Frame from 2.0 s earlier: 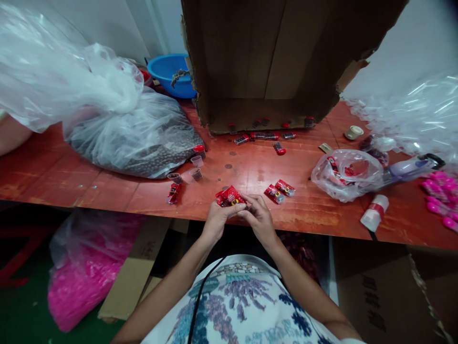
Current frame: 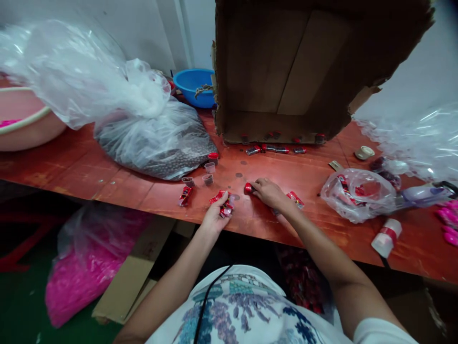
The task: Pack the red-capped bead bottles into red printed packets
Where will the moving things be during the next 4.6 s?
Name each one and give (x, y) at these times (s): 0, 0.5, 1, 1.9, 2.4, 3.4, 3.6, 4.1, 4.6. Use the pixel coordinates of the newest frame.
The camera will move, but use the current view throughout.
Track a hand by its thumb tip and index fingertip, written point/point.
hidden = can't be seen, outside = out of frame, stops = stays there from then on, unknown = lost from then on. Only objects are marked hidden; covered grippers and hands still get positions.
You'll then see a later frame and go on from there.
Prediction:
stack of red printed packets: (222, 203) (221, 202) (218, 197) (227, 199) (226, 199) (231, 203) stops
red-capped bead bottle: (251, 189) (241, 201) (241, 207) (250, 211) (251, 214) (257, 215) (256, 218) (257, 214) (261, 215)
red printed packet: hidden hidden (230, 198) (239, 199) (238, 201) (241, 200) (240, 199) (243, 203) (244, 201)
left hand: (228, 193)/(225, 195) (227, 192)/(225, 194) (233, 195)/(229, 195) (248, 208)/(244, 203) (246, 206)/(241, 203) (251, 210)/(247, 206) stops
right hand: (254, 192)/(249, 187) (243, 207)/(238, 199) (244, 209)/(243, 201) (254, 208)/(253, 204) (248, 220)/(248, 203) (249, 222)/(252, 208) (249, 222)/(252, 210) (254, 221)/(260, 206) (256, 220)/(257, 210)

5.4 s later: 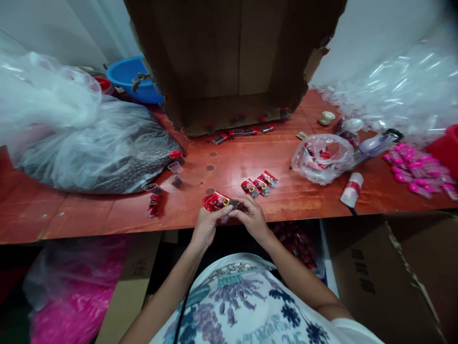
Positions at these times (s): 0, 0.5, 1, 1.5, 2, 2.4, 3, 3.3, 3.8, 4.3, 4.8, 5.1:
stack of red printed packets: (213, 204) (223, 208) (228, 209) (229, 205) (184, 199) (182, 199) (190, 197) (190, 198) (187, 197) (192, 198) (189, 197) (193, 197)
red-capped bead bottle: (220, 139) (220, 139) (220, 139) (220, 139) (220, 139) (215, 153) (219, 192) (220, 195) (221, 197) (225, 204) (228, 202) (232, 202)
red printed packet: hidden hidden hidden hidden hidden hidden hidden hidden (201, 194) (203, 197) (206, 190) (210, 190)
left hand: (233, 207)/(229, 202) (233, 207)/(229, 199) (235, 210)/(232, 202) (240, 204)/(237, 204) (198, 192)/(192, 192) (192, 189)/(188, 189) (199, 188)/(196, 189) (198, 190)/(197, 191) (206, 195)/(202, 193) (216, 202)/(208, 193) (213, 198)/(207, 192) (217, 200)/(210, 191)
right hand: (231, 212)/(230, 200) (249, 195)/(255, 173) (296, 233)/(297, 218) (247, 211)/(248, 200) (209, 171)/(204, 171) (207, 159)/(207, 158) (218, 204)/(216, 186) (219, 206)/(216, 189) (218, 207)/(218, 192) (218, 212)/(216, 193) (221, 211)/(222, 197) (223, 210)/(225, 195)

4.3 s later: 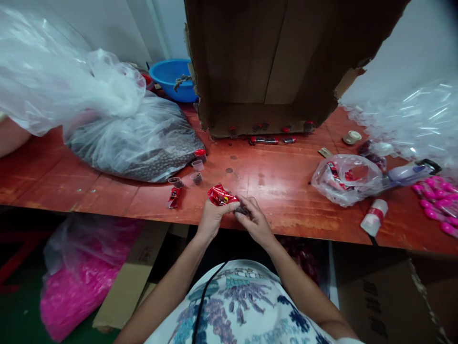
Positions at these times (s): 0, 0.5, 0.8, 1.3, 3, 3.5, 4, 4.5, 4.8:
stack of red printed packets: (216, 196) (214, 195) (217, 196) (220, 195) hidden hidden hidden hidden (232, 200)
red printed packet: (227, 197) (230, 191) (234, 191) (233, 194) (259, 194) stops
red-capped bead bottle: (288, 140) (288, 140) (288, 140) (288, 140) (290, 141) (286, 168) (268, 191) (262, 203) (260, 206)
right hand: (238, 214)/(238, 195) (242, 214)/(244, 200) (243, 213)/(246, 198) (244, 212)/(250, 197) (281, 142)/(283, 142) (287, 177)/(286, 171) (267, 196)/(270, 184) (260, 207)/(262, 198) (263, 211)/(263, 193)

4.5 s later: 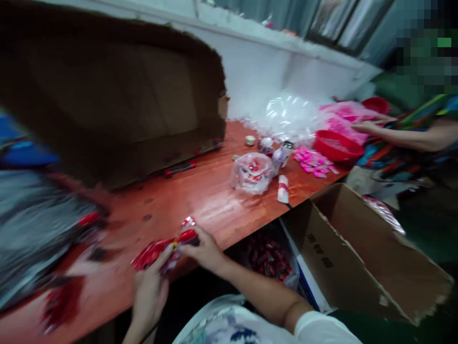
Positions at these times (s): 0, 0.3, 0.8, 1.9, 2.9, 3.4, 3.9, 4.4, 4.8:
stack of red printed packets: hidden (143, 261) (143, 263) (134, 264) (137, 264) (140, 261) (139, 259) (129, 251) (120, 256)
red-capped bead bottle: (188, 238) (158, 257) (140, 266) (139, 272) (133, 274) (126, 272) hidden hidden hidden
red printed packet: hidden hidden hidden (160, 247) (166, 247) (168, 247) (191, 226) (207, 212) (207, 212)
right hand: (178, 248)/(181, 235) (182, 249)/(183, 229) (174, 257)/(173, 237) (175, 265)/(177, 246) (177, 266)/(173, 241) (178, 263)/(174, 243) unknown

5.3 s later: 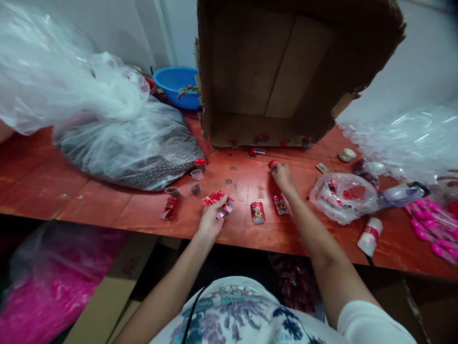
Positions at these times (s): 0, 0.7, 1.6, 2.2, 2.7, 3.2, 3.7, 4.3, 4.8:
stack of red printed packets: (217, 203) (215, 207) (222, 209) (229, 210) (237, 213) (232, 211) (216, 205) (216, 201) (218, 208)
red-capped bead bottle: (274, 167) (242, 216) (249, 218) (251, 219) hidden hidden hidden hidden hidden
red printed packet: hidden hidden (235, 204) (240, 204) (243, 211) (271, 204) stops
red-capped bead bottle: (258, 153) (258, 153) (258, 153) (258, 153) (258, 153) (258, 153) (258, 153) (263, 160) (245, 213)
left hand: (226, 197)/(222, 196) (230, 203)/(225, 202) (249, 221)/(241, 213) (251, 222)/(247, 213) (255, 223)/(253, 216) (244, 212)/(241, 206) (225, 202)/(221, 198) (222, 198)/(218, 196) (227, 201)/(222, 199)
right hand: (273, 169)/(272, 166) (244, 226)/(242, 207) (250, 229)/(250, 216) (252, 228)/(253, 215) (254, 224)/(254, 211) (266, 212)/(268, 207) (242, 186)/(235, 183) (266, 166)/(264, 161) (245, 222)/(246, 207)

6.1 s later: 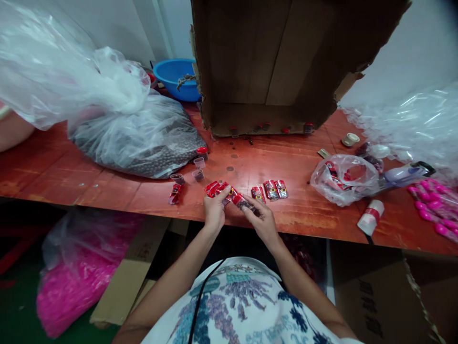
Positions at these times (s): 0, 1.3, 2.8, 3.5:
stack of red printed packets: (216, 189) (219, 191) (227, 195) (235, 203)
red printed packet: (234, 196) (240, 200) (244, 200) hidden
left hand: (230, 187)/(224, 185) (234, 191)/(228, 187) (240, 194)/(237, 192) (242, 198)/(240, 195)
right hand: (245, 209)/(242, 196) (249, 209)/(246, 199) (249, 209)/(250, 201) (253, 204)/(256, 183)

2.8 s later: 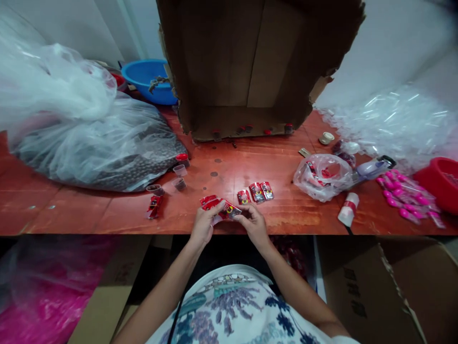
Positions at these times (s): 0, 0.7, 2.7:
stack of red printed packets: (211, 204) (221, 212) hidden
right hand: (236, 216)/(236, 208) (240, 210)/(242, 188) (281, 129)/(283, 125)

